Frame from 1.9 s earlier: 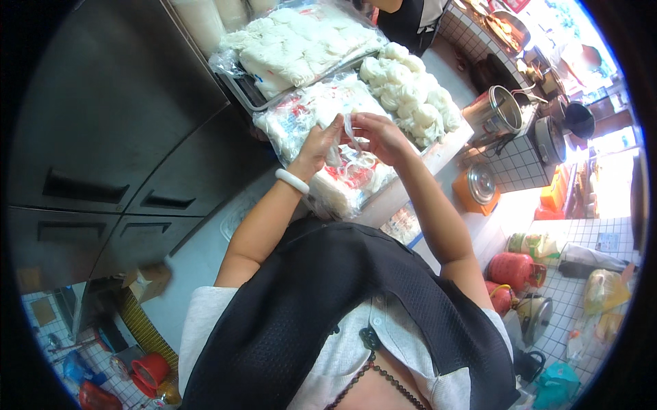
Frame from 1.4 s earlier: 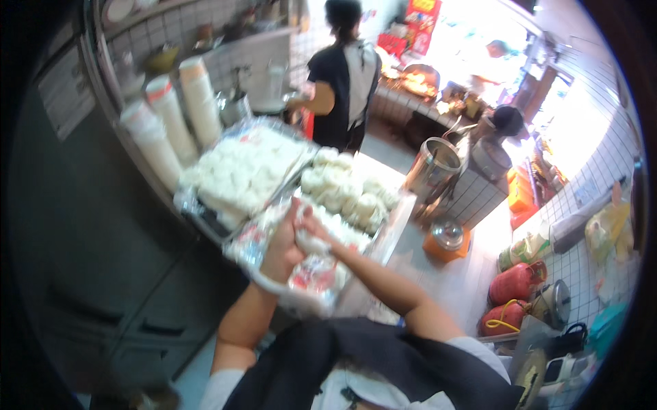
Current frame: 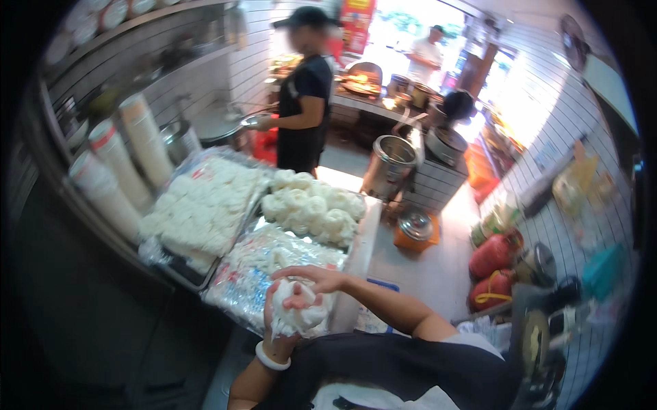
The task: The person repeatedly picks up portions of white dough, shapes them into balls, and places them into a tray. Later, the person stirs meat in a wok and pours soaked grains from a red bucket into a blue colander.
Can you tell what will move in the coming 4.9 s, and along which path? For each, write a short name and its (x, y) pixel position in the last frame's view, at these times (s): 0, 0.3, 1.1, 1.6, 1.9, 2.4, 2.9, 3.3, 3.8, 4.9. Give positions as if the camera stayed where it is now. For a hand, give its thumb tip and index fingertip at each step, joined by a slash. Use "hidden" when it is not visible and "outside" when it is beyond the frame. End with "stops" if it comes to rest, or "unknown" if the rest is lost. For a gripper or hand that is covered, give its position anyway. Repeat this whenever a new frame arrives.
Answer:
white noodle bundle: (297, 306) (305, 308) (289, 310) (287, 254) (279, 243) (266, 212) (269, 183) (263, 197) hidden hidden
white noodle bundle: hidden hidden hidden hidden hidden (294, 262) (294, 262) (294, 262) (294, 270) (241, 296)
left hand: (276, 283)/(297, 289) (280, 283)/(303, 279) (268, 281)/(314, 292) (273, 247)/(271, 252) (283, 243)/(263, 246) (270, 209)/(272, 207) (293, 195)/(272, 177) (271, 209)/(261, 205) (291, 289)/(292, 287) (239, 271)/(246, 271)
right hand: (297, 294)/(273, 276) (291, 302)/(272, 287) (302, 299)/(300, 304) (290, 257)/(293, 252) (278, 247)/(279, 242) (269, 206)/(271, 202) (323, 256)/(323, 249) (317, 282)/(326, 274) (308, 271)/(293, 259) (282, 271)/(285, 270)

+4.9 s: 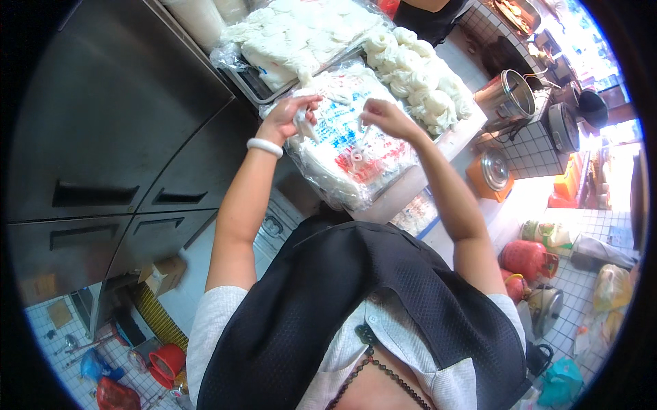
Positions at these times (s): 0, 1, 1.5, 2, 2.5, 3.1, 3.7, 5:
white noodle bundle: (304, 121) (315, 98) (289, 54) (319, 110) (353, 101) (334, 108) (341, 120) (364, 115)
left hand: (316, 94)/(324, 98) (314, 62)/(323, 62) (291, 8)/(311, 12) (329, 80)/(338, 84) (355, 93)/(368, 91) (346, 82)/(352, 86) (354, 100)/(362, 104) (361, 82)/(377, 91)
right hand: (362, 116)/(365, 118) (359, 128)/(337, 128) (343, 93)/(347, 91) (389, 79)/(388, 86) (379, 59)/(367, 63) (367, 104)/(361, 101) (351, 127)/(358, 122) (382, 65)/(373, 57)

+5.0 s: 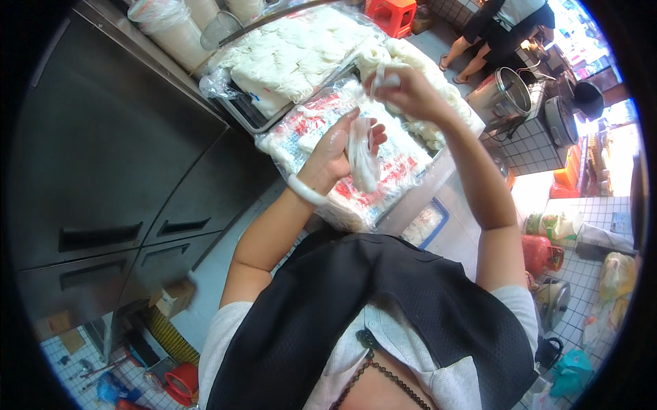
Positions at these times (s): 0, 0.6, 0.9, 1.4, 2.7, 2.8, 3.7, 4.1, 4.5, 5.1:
white noodle bundle: (362, 149) (367, 149) (363, 165) (314, 68) (359, 141) (363, 145) (320, 101) (338, 115) (318, 96) (315, 126)
left hand: (358, 113)/(374, 120) (380, 152)/(382, 140) (366, 145)/(371, 143) (310, 26)/(329, 21) (360, 106)/(367, 106) (367, 110)/(376, 109) (325, 86)/(342, 71) (352, 129)/(354, 123) (330, 93)/(336, 91) (327, 112)/(333, 115)
right hand: (378, 94)/(369, 85) (384, 144)/(381, 147) (377, 147)/(376, 151) (389, 173)/(389, 172) (385, 146)/(388, 133) (386, 134)/(393, 106) (348, 156)/(352, 150) (372, 158)/(374, 150) (366, 139)/(364, 126) (373, 155)/(374, 150)

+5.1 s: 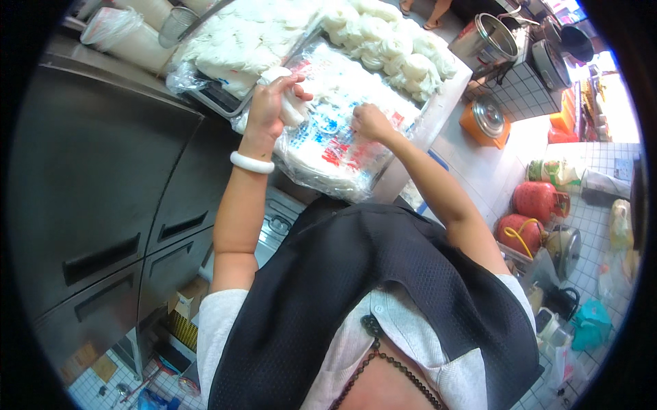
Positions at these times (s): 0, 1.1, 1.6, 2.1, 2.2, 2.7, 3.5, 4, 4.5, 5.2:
white noodle bundle: (284, 95) (332, 141) (289, 63) (343, 153) (349, 147) (351, 158) (351, 134) (333, 111) (367, 82) (405, 32)
left hand: (294, 79)/(302, 81) (346, 110)/(355, 115) (290, 46)/(303, 41) (360, 128)/(367, 157) (354, 114)/(374, 141) (332, 129)/(361, 130) (328, 110)/(344, 117) (327, 97)/(324, 97) (331, 68)/(351, 74) (273, 142)/(288, 135)
right hand: (356, 115)/(357, 111) (359, 117)/(334, 88) (339, 128)/(339, 116) (344, 117)/(330, 112) (349, 108)/(334, 110) (348, 151)/(331, 143) (356, 135)/(350, 127) (336, 116)/(343, 90) (372, 72)/(368, 61) (409, 30)/(393, 22)

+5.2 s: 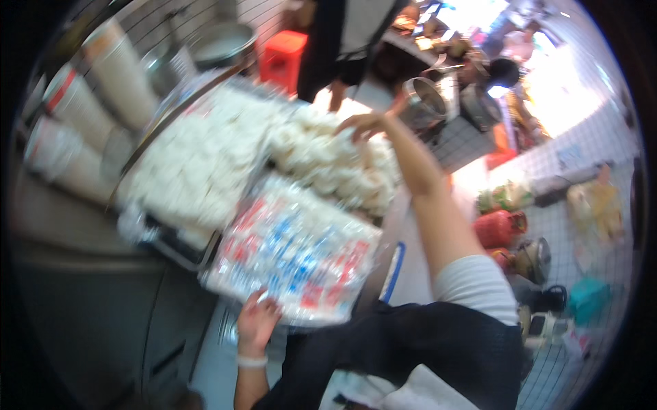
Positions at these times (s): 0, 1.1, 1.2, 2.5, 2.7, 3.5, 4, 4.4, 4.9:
clear plastic bag with red print: (293, 254) (284, 265) (283, 266) (222, 396) (212, 396) outside outside outside (340, 398)
few loose white noodle strands: hidden (248, 226) (248, 226) (322, 199) (310, 204) (292, 244) hidden hidden hidden
left hand: (251, 300)/(263, 289) (255, 308)/(249, 305) (259, 301)/(249, 299) outside outside outside outside outside outside
right hand: (355, 140)/(338, 132) (273, 211)/(276, 199) (259, 223)/(265, 209) (355, 168)/(341, 155) (344, 177)/(333, 174) (308, 243)/(283, 239) (278, 402)/(243, 370) outside (317, 400)/(316, 399)

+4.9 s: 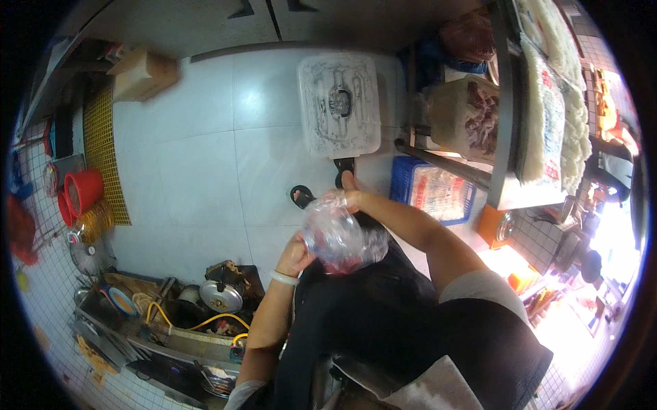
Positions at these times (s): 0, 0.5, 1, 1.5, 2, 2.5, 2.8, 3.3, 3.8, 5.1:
clear plastic bag with red print: (339, 236) (315, 205) (289, 235) (287, 198) (283, 177) (116, 211) (74, 206) (29, 176) (41, 127) hidden
long metal spatula: hidden hidden hidden hidden hidden (102, 318) (102, 318) (102, 318) hidden (94, 349)
left hand: (314, 239)/(318, 232) (309, 207)/(313, 207) (285, 234)/(287, 233) (283, 196)/(287, 186) (288, 190)/(285, 179) (116, 227)/(117, 227) (83, 208)/(81, 212) (78, 211)/(73, 213) (145, 226)/(149, 227) (156, 228)/(161, 227)
right hand: (325, 208)/(318, 207) (373, 140)/(373, 136) (374, 125)/(377, 127) (552, 129)/(554, 118) (314, 148)/(269, 159) (132, 198)/(132, 197) (73, 203)/(79, 207) (30, 179)/(29, 176) (43, 129)/(40, 122) (80, 332)/(84, 338)

